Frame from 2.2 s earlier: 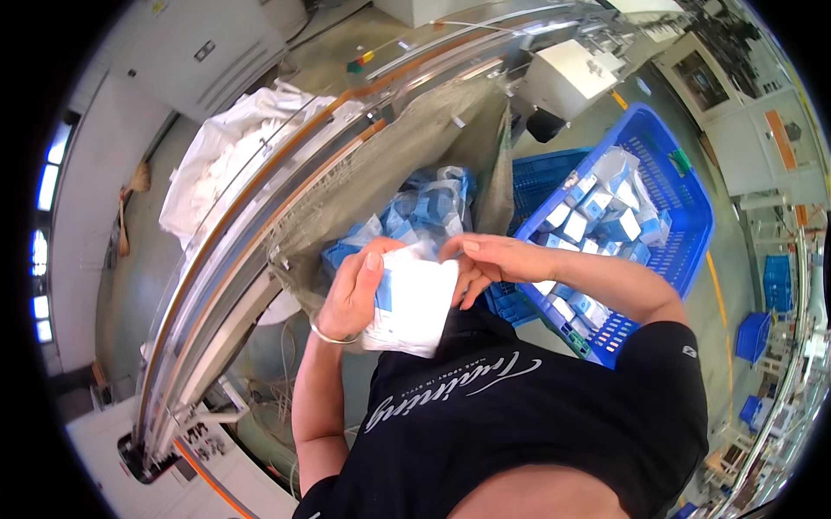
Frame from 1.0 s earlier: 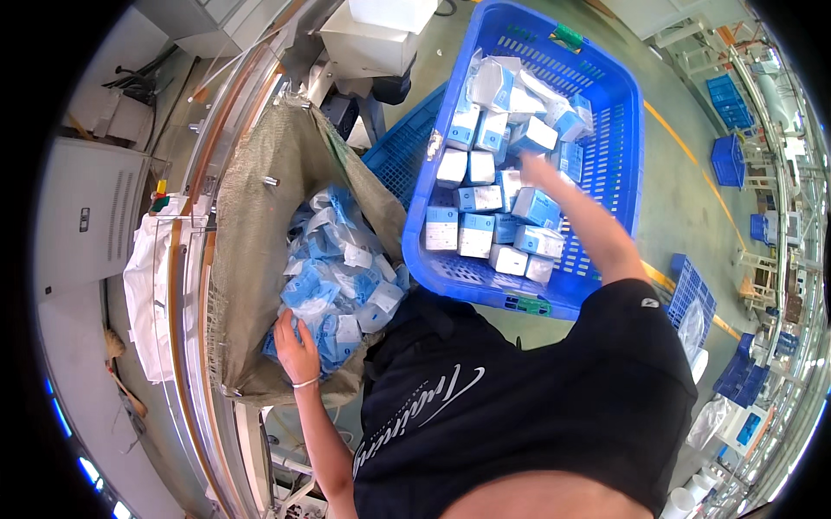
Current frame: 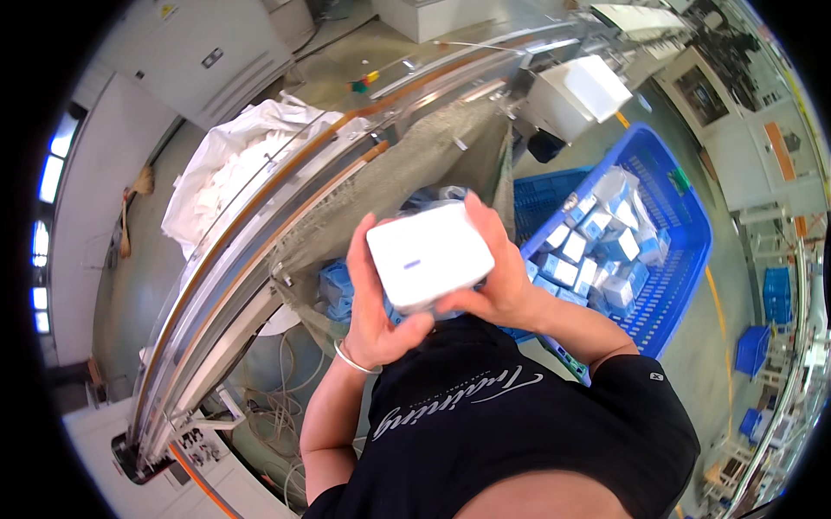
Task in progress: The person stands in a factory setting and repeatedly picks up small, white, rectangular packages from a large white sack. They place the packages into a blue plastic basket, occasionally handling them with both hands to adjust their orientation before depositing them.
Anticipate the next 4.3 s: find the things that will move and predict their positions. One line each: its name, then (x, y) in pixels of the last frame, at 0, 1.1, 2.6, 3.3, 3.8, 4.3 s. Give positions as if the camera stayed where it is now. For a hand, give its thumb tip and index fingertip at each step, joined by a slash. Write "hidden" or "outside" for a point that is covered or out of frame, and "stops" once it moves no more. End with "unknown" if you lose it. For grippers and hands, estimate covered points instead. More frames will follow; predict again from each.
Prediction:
white tissue pack: (597, 87) (597, 87) (600, 90) (264, 224) (317, 177) hidden
white tissue pack: (428, 256) (423, 335) (214, 233) (242, 268) (275, 219) hidden
left hand: (427, 307)/(369, 217) (381, 280)/(417, 281) (195, 248)/(199, 236) (235, 272)/(231, 268) (243, 237)/(238, 252) (373, 304)/(368, 275)
right hand: (443, 311)/(473, 202) (455, 310)/(448, 289) (615, 91)/(607, 106) (253, 201)/(267, 203) (336, 141)/(363, 125) (573, 318)/(590, 297)

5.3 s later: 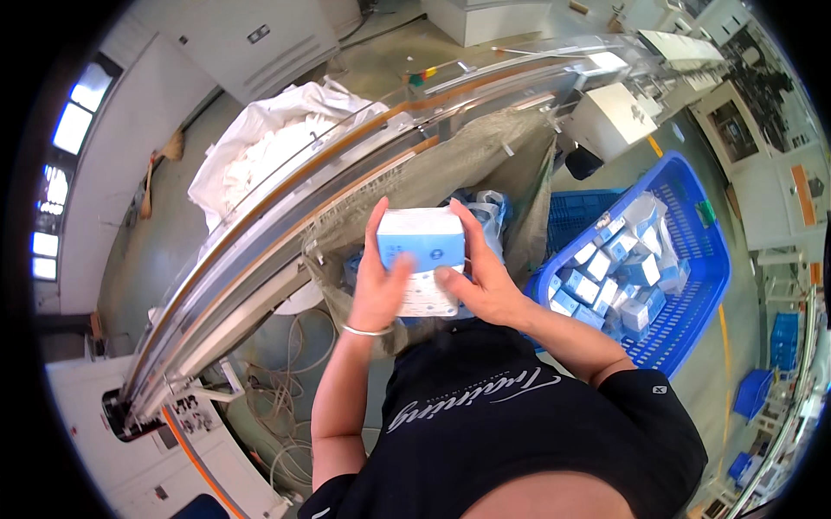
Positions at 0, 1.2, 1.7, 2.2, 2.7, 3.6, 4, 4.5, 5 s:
white tissue pack: (421, 257) (429, 351) (468, 273) (512, 231) (640, 115) (642, 123) stops
white tissue pack: (558, 310) (558, 310) (558, 310) (558, 310) (558, 310) (558, 310) (551, 314) (596, 295) (485, 309)
blue and clear plastic wrapper: (421, 249) (480, 314) (434, 264) (395, 204) (376, 274) (383, 289) hidden hidden hidden
left hand: (402, 244)/(387, 206) (393, 317)/(428, 308) (423, 242)/(443, 242) (356, 213)/(349, 201) (403, 286)/(395, 265) (408, 281)/(389, 258) (405, 259)/(397, 239) (538, 313)/(535, 242) (487, 257)/(484, 259)
right hand: (442, 272)/(462, 204) (528, 312)/(547, 297) (455, 301)/(473, 213) (525, 250)/(539, 214) (649, 116)/(642, 127) (646, 186)/(648, 193) (545, 310)/(551, 323) (591, 318)/(608, 314) (504, 272)/(497, 264)

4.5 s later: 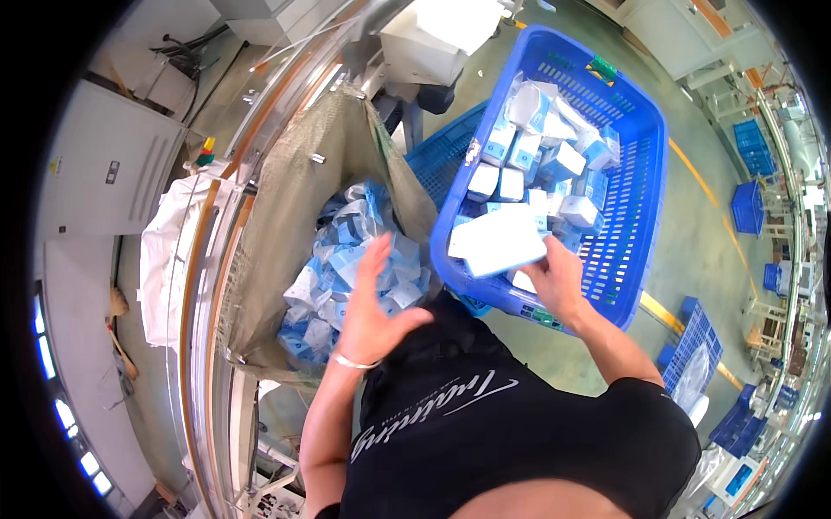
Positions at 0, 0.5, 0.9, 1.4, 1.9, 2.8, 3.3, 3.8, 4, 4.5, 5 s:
white tissue pack: (501, 241) (357, 356) (329, 372) (331, 419) (322, 391) hidden hidden hidden hidden hidden hidden
white tissue pack: (522, 279) hidden hidden hidden hidden hidden (523, 280) (509, 235) (363, 347) outside outside
blue and clear plastic wrapper: hidden hidden hidden hidden (322, 361) (314, 338) (319, 311) hidden hidden hidden hidden
left hand: (428, 313)/(380, 245) (339, 295)/(347, 289) (329, 291)/(356, 293) (344, 349)/(360, 335) (302, 343)/(310, 325) (341, 348)/(322, 334) (340, 312)/(319, 297) (396, 311)/(388, 286) (366, 349)/(343, 328) (302, 438)/(208, 419) (297, 438)/(238, 391)
right hand: (512, 266)/(529, 252) (357, 305)/(359, 289) (320, 334)/(329, 306) (399, 417)/(401, 386) (345, 362)/(333, 318) (225, 282)/(194, 264) (507, 281)/(522, 267) (547, 232)/(503, 201) (496, 288)/(427, 226) (323, 416)/(241, 345) (341, 429)/(256, 383)

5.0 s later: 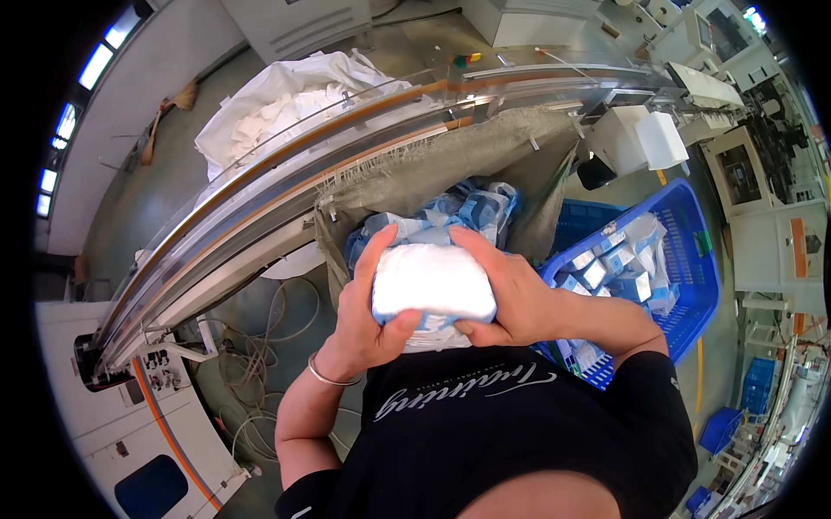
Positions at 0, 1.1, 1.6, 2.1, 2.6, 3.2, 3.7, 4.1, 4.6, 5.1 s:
white tissue pack: (432, 288) (445, 255) (421, 257) hidden hidden hidden hidden hidden hidden hidden
white tissue pack: (577, 289) (577, 289) (577, 289) (577, 289) (577, 289) (600, 277) (539, 231) (461, 244) (469, 192) (458, 246)
blue and clear plastic wrapper: hidden (431, 251) (397, 230) (403, 235) (368, 242) (433, 229) hidden hidden hidden hidden
left hand: (422, 307)/(386, 224) (401, 219)/(432, 226) (372, 213)/(367, 204) (407, 277)/(411, 259) (359, 263)/(354, 264) (430, 261)/(428, 247) (546, 244)/(517, 160) (462, 199)/(460, 216) (443, 169)/(436, 174) (453, 206)/(445, 201)
right hand: (456, 331)/(452, 228) (455, 292)/(472, 198) (447, 290)/(426, 226) (344, 103)/(336, 45) (584, 285)/(593, 277) (599, 302)/(619, 280) (533, 269)/(580, 190) (476, 210)/(469, 239) (504, 150)/(455, 157) (469, 216)/(480, 202)

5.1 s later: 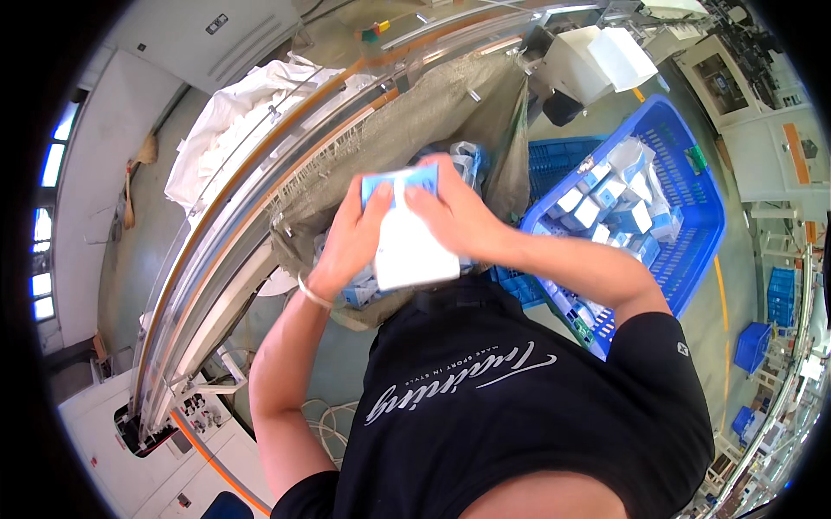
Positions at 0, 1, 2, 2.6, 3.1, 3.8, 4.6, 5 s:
white tissue pack: (622, 57) (622, 57) (622, 57) (622, 57) (622, 63) (288, 159) hidden hidden
white tissue pack: (410, 230) (402, 276) (415, 238) (442, 198) (231, 181) (254, 217) hidden hidden
white tissue pack: (539, 233) (539, 233) (539, 233) (539, 233) (539, 233) (539, 233) (539, 233) (555, 226)
left hand: (388, 192)/(386, 187) (342, 232)/(391, 231) (387, 268)/(378, 242) (419, 192)/(407, 158) (207, 188)/(215, 178) (239, 219)/(239, 236) (381, 254)/(369, 239) (366, 271)/(342, 244)
right hand: (408, 199)/(421, 177) (455, 263)/(439, 215) (450, 278)/(448, 216) (469, 203)/(478, 138) (634, 57)/(626, 72) (289, 147)/(304, 154) (540, 238)/(546, 241) (546, 243)/(556, 242)

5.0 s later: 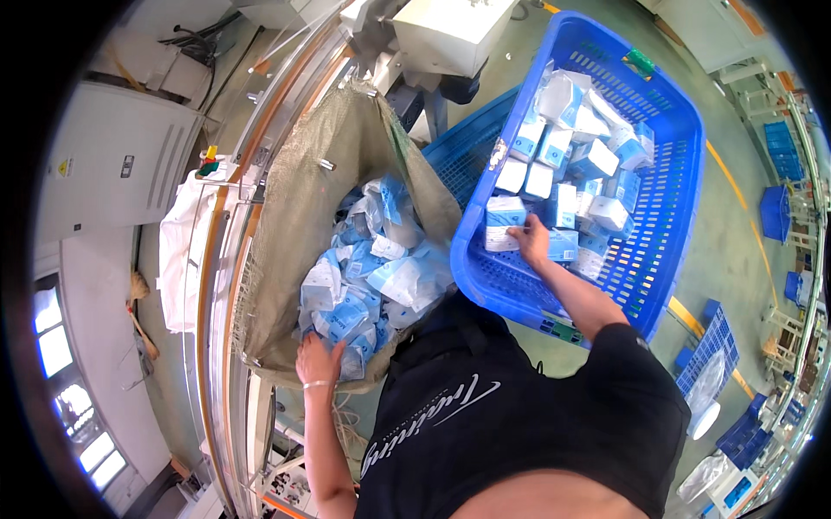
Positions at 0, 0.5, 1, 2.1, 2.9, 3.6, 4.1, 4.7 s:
white tissue pack: (504, 223) (251, 494) (255, 513) (236, 461) (137, 308) hidden hidden hidden
white tissue pack: (539, 180) (539, 180) (539, 180) (539, 180) (539, 180) (534, 183) (418, 257) (296, 413)
blue and clear plastic wrapper: hidden hidden hidden (307, 375) (332, 322) (330, 307) hidden hidden
left hand: (343, 348)/(314, 332) (387, 389)/(278, 323) (319, 367)/(334, 351) (265, 384)/(269, 360) (341, 326)/(328, 323) (312, 325)/(307, 323) (316, 294)/(349, 258) (338, 437)/(244, 394)
right hand: (510, 232)/(521, 225) (395, 373)/(368, 281) (357, 434)/(331, 411) (300, 379)/(274, 327) (199, 356)/(170, 341) (533, 185)/(539, 190) (461, 313)/(472, 276) (338, 438)/(243, 375)

